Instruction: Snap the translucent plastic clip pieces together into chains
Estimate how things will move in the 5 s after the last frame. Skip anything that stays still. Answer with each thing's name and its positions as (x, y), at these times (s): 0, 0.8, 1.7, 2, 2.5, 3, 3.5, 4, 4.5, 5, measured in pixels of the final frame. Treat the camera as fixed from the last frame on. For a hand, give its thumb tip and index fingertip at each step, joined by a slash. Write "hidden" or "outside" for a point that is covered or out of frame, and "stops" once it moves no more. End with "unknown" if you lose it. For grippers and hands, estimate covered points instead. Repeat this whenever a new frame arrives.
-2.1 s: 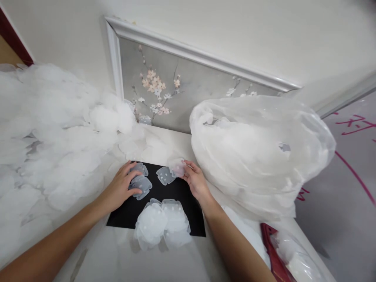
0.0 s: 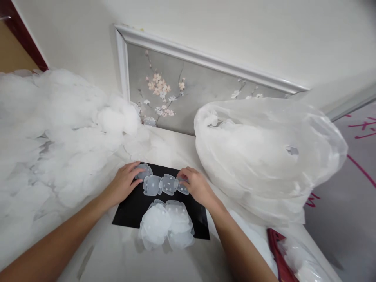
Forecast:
stack of translucent plastic clips: (167, 226) (167, 226) (167, 226) (167, 226) (167, 226) (167, 226) (162, 222) (164, 222) (201, 188) hidden
translucent plastic clip: (143, 172) (143, 173) (147, 182) (142, 172) (135, 172) (130, 193) (134, 198) hidden hidden hidden
translucent plastic clip: (152, 186) (152, 186) (153, 184) (150, 179) (149, 178) (150, 177) (150, 185) hidden hidden hidden
translucent plastic clip: (169, 185) (169, 185) (177, 183) (172, 184) (170, 179) (183, 209) hidden hidden hidden hidden
translucent plastic clip: (183, 186) (177, 182) (176, 173) (174, 175) (179, 174) (184, 196) hidden hidden hidden hidden
left hand: (141, 177)/(144, 172) (141, 167)/(140, 161) (149, 182)/(151, 171) (143, 170)/(142, 165) (132, 164)/(135, 165) (138, 162)/(138, 169) (147, 165)/(147, 172) (160, 196)/(162, 197) (194, 150)/(200, 157) (231, 110)/(229, 109)
right hand: (182, 181)/(177, 180) (182, 180)/(173, 177) (178, 170)/(180, 171) (179, 168)/(180, 171) (183, 165)/(173, 169) (178, 204)/(175, 198) (173, 237)/(173, 203) (164, 230)/(172, 205) (195, 177)/(192, 168) (265, 128)/(279, 110)

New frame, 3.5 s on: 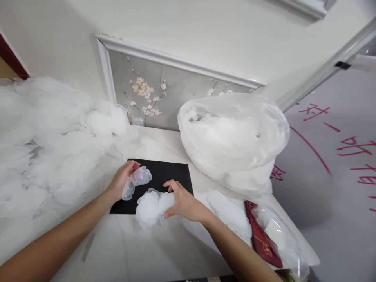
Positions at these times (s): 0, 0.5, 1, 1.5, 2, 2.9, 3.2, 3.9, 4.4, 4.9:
stack of translucent plastic clips: (155, 208) (156, 207) (182, 169) hidden hidden hidden hidden hidden hidden hidden
handful of translucent plastic clips: hidden hidden hidden hidden hidden (78, 140) (113, 142) (146, 142) stops
translucent plastic clip: hidden hidden hidden hidden hidden hidden hidden (142, 166) (137, 162) (152, 181)
translucent plastic clip: hidden hidden hidden hidden hidden hidden hidden (173, 166) (161, 176) (159, 179)
left hand: (138, 159)/(138, 166) (151, 184)/(153, 185) (173, 139)/(179, 145) (204, 106)/(203, 105) (102, 153)/(94, 139) (82, 151)/(76, 143) (107, 152)/(112, 140) (135, 176)/(145, 167) (133, 170)/(139, 172) (158, 183)/(157, 179)
right hand: (165, 218)/(163, 190) (156, 212)/(162, 192) (174, 158)/(173, 154) (232, 119)/(241, 104) (140, 150)/(141, 139) (90, 130)/(84, 129) (128, 140)/(121, 133) (171, 167)/(171, 157) (163, 182)/(160, 170) (162, 177)/(162, 177)

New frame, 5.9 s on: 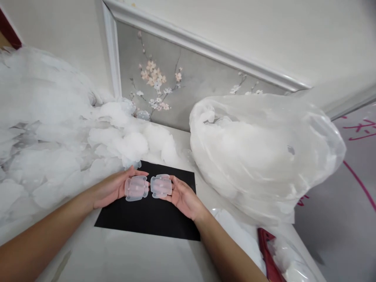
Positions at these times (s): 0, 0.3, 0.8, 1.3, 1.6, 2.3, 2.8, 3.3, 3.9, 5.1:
translucent plastic clip: (136, 188) (137, 187) (137, 190) (138, 189) (138, 189) (143, 214) (142, 215) (139, 216) (139, 211) (132, 198)
translucent plastic clip: (162, 186) (162, 187) (165, 192) (167, 192) (168, 185) (165, 198) (165, 202) (166, 212) hidden (166, 209)
left hand: (137, 166)/(147, 175) (137, 165)/(148, 175) (142, 176)/(149, 175) (142, 176)/(149, 175) (140, 171)/(149, 174) (143, 189)/(147, 191) (143, 213)/(140, 214) (139, 214)/(136, 216) (123, 178)/(121, 175) (137, 190)/(137, 191)
right hand: (173, 175)/(162, 178) (175, 175)/(164, 178) (162, 180)/(164, 184) (178, 170)/(162, 181) (180, 170)/(164, 175) (168, 186)/(166, 187) (162, 204)/(166, 204) (159, 209)/(164, 210) (142, 214)/(148, 209) (171, 207)/(168, 209)

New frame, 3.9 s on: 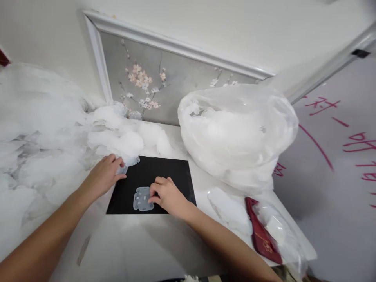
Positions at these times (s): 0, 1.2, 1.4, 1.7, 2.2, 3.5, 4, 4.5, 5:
translucent plastic clip: (143, 199) (135, 188) (135, 188) (136, 188) (137, 178) (134, 177) (133, 177) (137, 190) (136, 207)
translucent plastic clip: hidden (166, 194) (163, 199) (160, 205) stops
left hand: (125, 174)/(123, 171) (138, 180)/(139, 182) (130, 170)/(133, 171) (137, 188)/(141, 179) (136, 166)/(142, 169) (134, 162)/(142, 165) (135, 166)/(138, 166) (134, 180)/(143, 174) (134, 197)/(141, 197)
right hand: (146, 201)/(150, 196) (170, 192)/(168, 194) (164, 199)/(164, 201) (177, 162)/(173, 160) (180, 152)/(175, 152) (165, 173)/(161, 170) (162, 176)/(158, 176) (164, 168)/(164, 167) (164, 167)/(164, 167)

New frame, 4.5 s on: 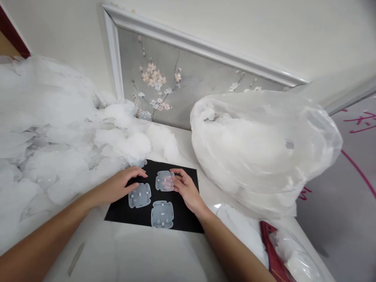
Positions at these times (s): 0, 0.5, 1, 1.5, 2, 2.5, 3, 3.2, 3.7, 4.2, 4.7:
translucent plastic clip: (140, 195) (138, 214) (132, 232) stops
translucent plastic clip: (165, 181) (165, 182) (146, 220) stops
translucent plastic clip: hidden hidden hidden (131, 164) (163, 180) stops
translucent plastic clip: hidden hidden hidden hidden hidden (108, 159) (144, 179) (144, 175) (143, 182) stops
left hand: (138, 184)/(148, 178) (136, 204)/(143, 204) (127, 165)/(129, 168) (118, 161)/(126, 152) (114, 158)/(117, 166) (114, 153)/(114, 156) (146, 170)/(141, 172) (145, 173)/(143, 174) (144, 171)/(145, 166) (143, 174)/(146, 159) (130, 187)/(149, 164)
right hand: (171, 175)/(171, 173) (171, 175)/(171, 173) (152, 201)/(153, 199) (137, 168)/(135, 168) (170, 179)/(168, 172) (173, 176)/(172, 168) (171, 177)/(170, 170) (171, 177)/(171, 169) (172, 178)/(170, 169) (177, 181)/(169, 168) (174, 183)/(165, 175)

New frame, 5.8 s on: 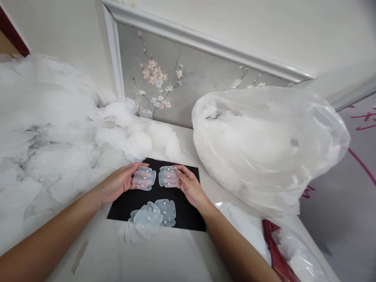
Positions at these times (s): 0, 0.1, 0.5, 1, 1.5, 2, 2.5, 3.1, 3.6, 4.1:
translucent plastic clip: (169, 177) (168, 177) (168, 186) (162, 223) stops
translucent plastic clip: (145, 179) (145, 179) (149, 223) (145, 224) stops
translucent plastic clip: hidden hidden hidden (123, 165) (131, 171) (144, 178) (145, 176) (148, 173) (147, 177) (147, 177)
translucent plastic clip: hidden hidden hidden (138, 163) (156, 173) (167, 178) (165, 176) (168, 168) (172, 167) (171, 175)
left hand: (141, 162)/(148, 165) (142, 166)/(149, 167) (147, 207)/(154, 205) (123, 171)/(122, 171) (129, 161)/(124, 166) (143, 165)/(149, 165) (139, 178)/(144, 151) (144, 177)/(152, 173) (144, 167)/(143, 171) (146, 169)/(143, 171)
right hand: (177, 169)/(174, 170) (177, 169)/(173, 169) (173, 176)/(170, 177) (144, 175)/(140, 172) (161, 168)/(167, 169) (175, 169)/(174, 167) (174, 186)/(169, 164) (169, 178)/(165, 176) (175, 171)/(171, 172) (177, 166)/(176, 169)

